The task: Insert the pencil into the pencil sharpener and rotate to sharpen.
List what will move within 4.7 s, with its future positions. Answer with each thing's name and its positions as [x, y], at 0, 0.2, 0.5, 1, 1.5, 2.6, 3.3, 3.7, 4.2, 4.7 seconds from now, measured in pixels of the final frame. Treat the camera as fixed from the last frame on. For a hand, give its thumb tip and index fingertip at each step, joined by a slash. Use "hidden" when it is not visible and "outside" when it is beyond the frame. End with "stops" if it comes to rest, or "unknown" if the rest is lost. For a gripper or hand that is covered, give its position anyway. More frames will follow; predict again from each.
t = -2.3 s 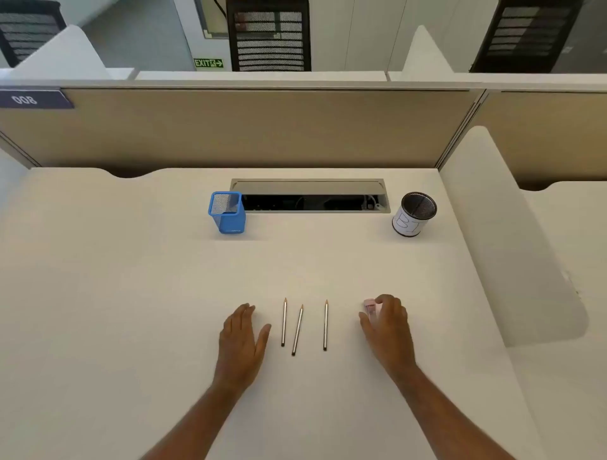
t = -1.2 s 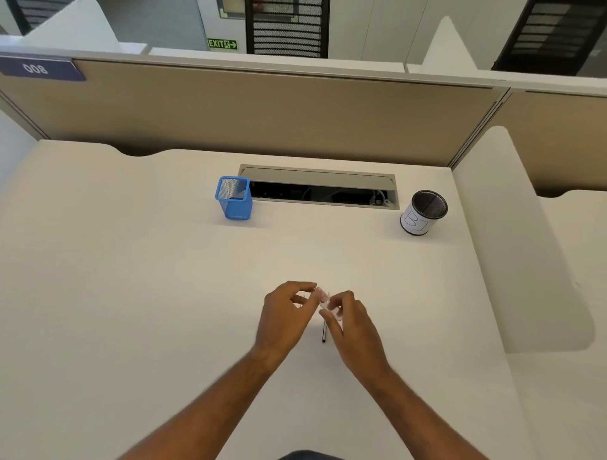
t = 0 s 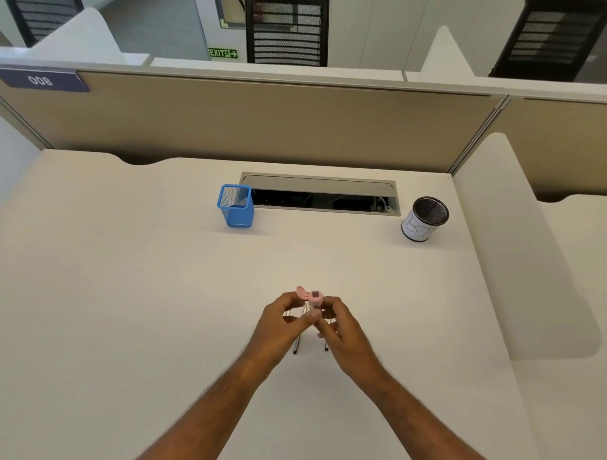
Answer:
pink and clear pencil sharpener: [313, 303] [299, 296] [281, 290] [278, 304] [280, 306] [292, 305] [294, 305] [297, 307] [291, 302] [289, 301]
silver pencil: [326, 343] [326, 343] [326, 343] [329, 321] [339, 317] [331, 312] [335, 305] [340, 311] [338, 308] [339, 305]
left hand: [318, 305]/[313, 290] [307, 301]/[305, 291] [286, 294]/[283, 287] [285, 306]/[280, 296] [283, 310]/[279, 300] [294, 309]/[293, 297] [294, 312]/[293, 297] [297, 314]/[297, 299] [291, 309]/[291, 296] [291, 308]/[291, 295]
right hand: [315, 310]/[313, 302] [310, 320]/[314, 313] [328, 321]/[344, 334] [331, 328]/[340, 334] [348, 330]/[354, 330] [343, 314]/[345, 317] [344, 310]/[341, 306] [352, 300]/[344, 318] [347, 312]/[343, 308] [353, 300]/[344, 308]

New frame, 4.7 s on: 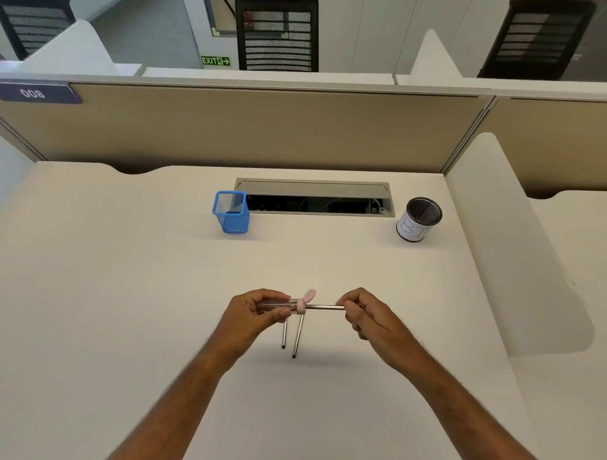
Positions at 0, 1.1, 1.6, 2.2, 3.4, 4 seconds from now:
right hand: [349, 302]/[341, 311] [343, 309]/[336, 308] [345, 305]/[342, 328] [347, 310]/[342, 306] [351, 305]/[351, 326] [348, 311]/[344, 322]

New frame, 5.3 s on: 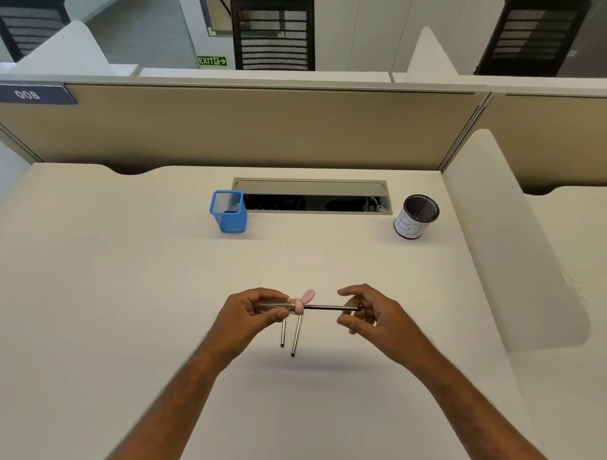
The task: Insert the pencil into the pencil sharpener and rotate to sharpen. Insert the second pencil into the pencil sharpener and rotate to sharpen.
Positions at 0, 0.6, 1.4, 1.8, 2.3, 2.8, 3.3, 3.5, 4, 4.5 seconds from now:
pink and clear pencil sharpener: [285, 305] [284, 307] [288, 313] [289, 321] [260, 304] [264, 310] [264, 312] [263, 314] stops
silver pencil: [327, 307] [326, 310] [330, 322] [335, 331] [338, 329] [341, 319] stops
left hand: [285, 312]/[286, 299] [285, 315]/[286, 300] [287, 321]/[290, 305] [286, 327]/[290, 309] [265, 316]/[258, 303] [268, 318]/[263, 311] stops
right hand: [341, 316]/[338, 298] [343, 297]/[340, 323] [341, 311]/[351, 337] [345, 322]/[357, 348] [345, 336]/[347, 352] [342, 325]/[351, 335] [338, 324]/[351, 333] [333, 325]/[351, 334] [293, 333]/[309, 346] [307, 341]/[316, 347]

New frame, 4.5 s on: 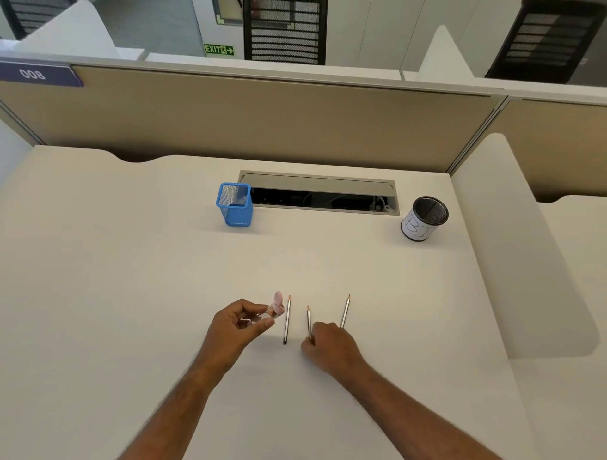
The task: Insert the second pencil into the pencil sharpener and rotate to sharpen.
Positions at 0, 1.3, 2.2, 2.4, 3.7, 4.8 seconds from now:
pink and clear pencil sharpener: [267, 314] [288, 315] [288, 314] [288, 315] [286, 314] [290, 310]
silver pencil: [310, 329] [335, 319] [335, 322] [334, 322] [333, 317] [337, 315]
left hand: [271, 319]/[268, 309] [288, 322]/[290, 307] [286, 319]/[289, 305] [286, 322]/[291, 308] [283, 320]/[287, 305] [288, 315]/[291, 301]
right hand: [311, 339]/[320, 346] [344, 321]/[341, 317] [343, 326]/[339, 319] [346, 316]/[342, 331] [347, 318]/[344, 318] [349, 319]/[343, 314]

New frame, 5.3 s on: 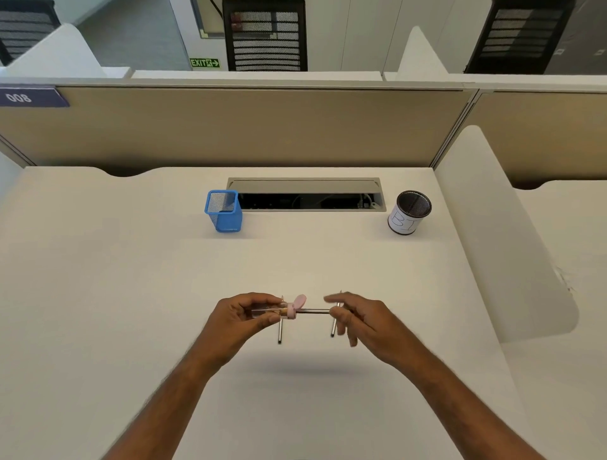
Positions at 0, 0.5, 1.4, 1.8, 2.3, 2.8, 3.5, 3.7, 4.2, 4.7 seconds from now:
pink and clear pencil sharpener: [278, 310] [279, 311] [281, 312] [278, 310] [279, 314] [278, 313] [285, 313] [285, 311] [282, 318] [258, 309]
silver pencil: [320, 311] [319, 311] [323, 313] [319, 310] [320, 316] [319, 312] [324, 312] [324, 310] [330, 324] [335, 325]
left hand: [276, 316]/[279, 302] [278, 316]/[281, 304] [281, 317]/[283, 304] [276, 316]/[278, 303] [278, 319]/[282, 307] [277, 318]/[280, 305] [283, 319]/[286, 305] [284, 317]/[286, 304] [278, 327]/[285, 308] [258, 319]/[261, 301]
right hand: [332, 309]/[324, 308] [336, 309]/[333, 318] [338, 307]/[338, 326] [333, 315]/[328, 300] [338, 306]/[338, 329] [338, 317]/[335, 313] [336, 320]/[334, 304] [340, 314]/[337, 314] [342, 314]/[350, 342] [346, 323]/[347, 345]

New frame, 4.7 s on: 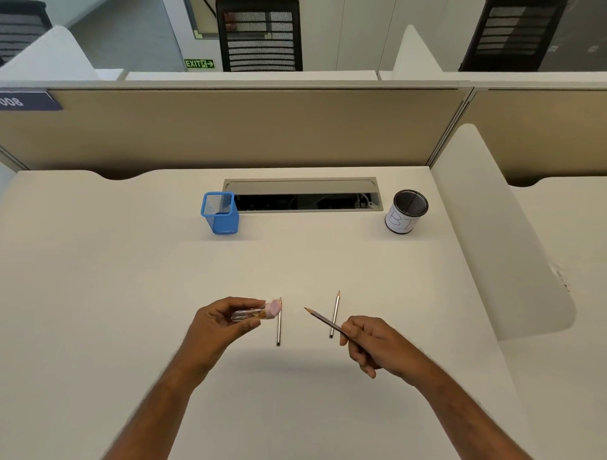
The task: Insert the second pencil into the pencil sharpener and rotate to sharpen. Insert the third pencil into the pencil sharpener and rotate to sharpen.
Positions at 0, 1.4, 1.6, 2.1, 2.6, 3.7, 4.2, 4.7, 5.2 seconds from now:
pink and clear pencil sharpener: [256, 312] [253, 321] [254, 321] [251, 322] [250, 323] [272, 322] [280, 322] [274, 315] [274, 312]
silver pencil: [333, 326] [322, 311] stops
silver pencil: [279, 322] [279, 322] [279, 322] [279, 319] [290, 329] [314, 323] [320, 325] [317, 316] [316, 317]
left hand: [256, 322]/[258, 304] [253, 329]/[255, 314] [254, 331]/[255, 316] [251, 330]/[252, 315] [251, 330]/[251, 313] [272, 330]/[272, 313] [279, 331]/[282, 315] [275, 322]/[275, 307] [277, 316]/[277, 303]
right hand: [345, 324]/[346, 346] [316, 321]/[326, 326] [305, 322]/[318, 327] [276, 326]/[291, 324] [298, 338]/[304, 339] [327, 326]/[325, 323] [335, 311]/[331, 335] [335, 317]/[328, 316] [333, 315]/[326, 309]

